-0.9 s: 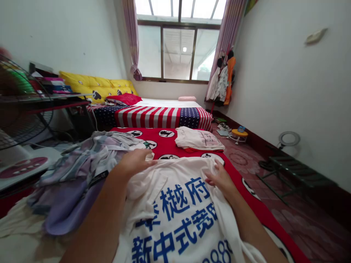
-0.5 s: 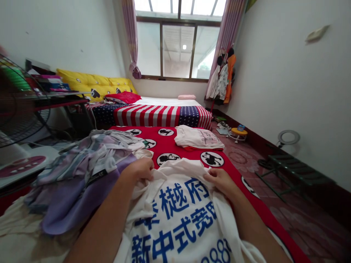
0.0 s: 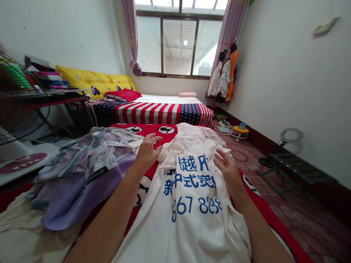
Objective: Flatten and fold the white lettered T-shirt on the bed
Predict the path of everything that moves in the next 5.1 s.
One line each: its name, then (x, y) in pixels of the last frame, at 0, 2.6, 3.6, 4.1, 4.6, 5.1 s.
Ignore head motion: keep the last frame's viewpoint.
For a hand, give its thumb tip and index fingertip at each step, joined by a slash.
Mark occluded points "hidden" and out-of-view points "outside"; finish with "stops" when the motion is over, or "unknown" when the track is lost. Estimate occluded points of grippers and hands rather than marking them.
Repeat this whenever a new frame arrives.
white T-shirt with blue lettering: (188, 191) (177, 191) (180, 198) (184, 198) (187, 215) (188, 208)
left hand: (161, 146)/(163, 139) (135, 156)/(137, 155) unknown
right hand: (212, 157)/(215, 149) (198, 174)/(196, 170) (242, 253)/(227, 224) (315, 228)/(301, 218) unknown

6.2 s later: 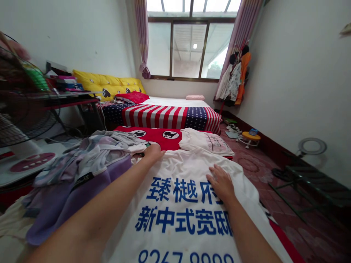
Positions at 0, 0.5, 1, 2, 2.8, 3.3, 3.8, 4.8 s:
white T-shirt with blue lettering: (184, 221) (185, 222) (185, 222) (185, 220) (192, 217) (190, 218) (190, 219) (188, 224)
left hand: (165, 152)/(161, 154) (167, 152)/(163, 154) (163, 147)/(162, 148) (156, 143)/(160, 140) (155, 167)/(160, 164) (140, 176)/(142, 164) (134, 163)/(140, 159) (111, 230)/(111, 221)
right hand: (209, 174)/(209, 168) (209, 175)/(209, 168) (209, 174)/(209, 168) (228, 155)/(229, 156) (215, 184)/(214, 172) (192, 199)/(188, 191) (189, 202)/(185, 195) (189, 200)/(185, 195)

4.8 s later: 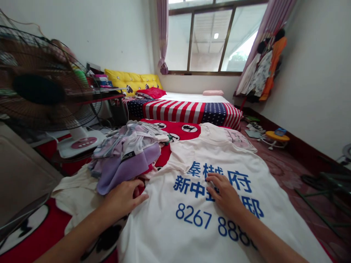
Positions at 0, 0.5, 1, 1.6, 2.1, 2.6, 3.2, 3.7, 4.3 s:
white T-shirt with blue lettering: (208, 203) (208, 200) (205, 201) (221, 205) (223, 202) (223, 202) (225, 202) (224, 195) (228, 200)
left hand: (147, 196)/(145, 190) (144, 214)/(141, 215) (134, 216)/(133, 221) outside (205, 174)/(202, 156) (214, 185)/(208, 163) (218, 186)/(211, 168) stops
right hand: (209, 185)/(206, 181) (189, 157)/(194, 160) (190, 139)/(189, 140) (224, 154)/(225, 155) (221, 159)/(227, 153) (233, 161)/(234, 154) (225, 155)/(225, 151) (197, 141)/(198, 142) (207, 142)/(209, 143)

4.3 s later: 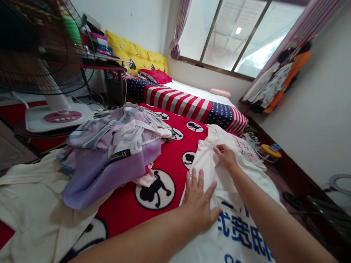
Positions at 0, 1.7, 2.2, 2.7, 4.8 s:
white T-shirt with blue lettering: (233, 226) hidden (226, 231) (234, 241) (218, 229)

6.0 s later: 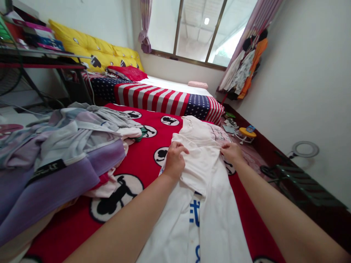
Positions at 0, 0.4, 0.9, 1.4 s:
white T-shirt with blue lettering: (195, 212) (195, 213) (196, 215) (192, 220)
left hand: (179, 156)/(189, 154) (179, 155)/(190, 153) (180, 150)/(184, 146) (194, 157)/(195, 153)
right hand: (221, 149)/(221, 149) (204, 149)/(203, 147) (193, 166)/(195, 162) (189, 191)/(184, 183)

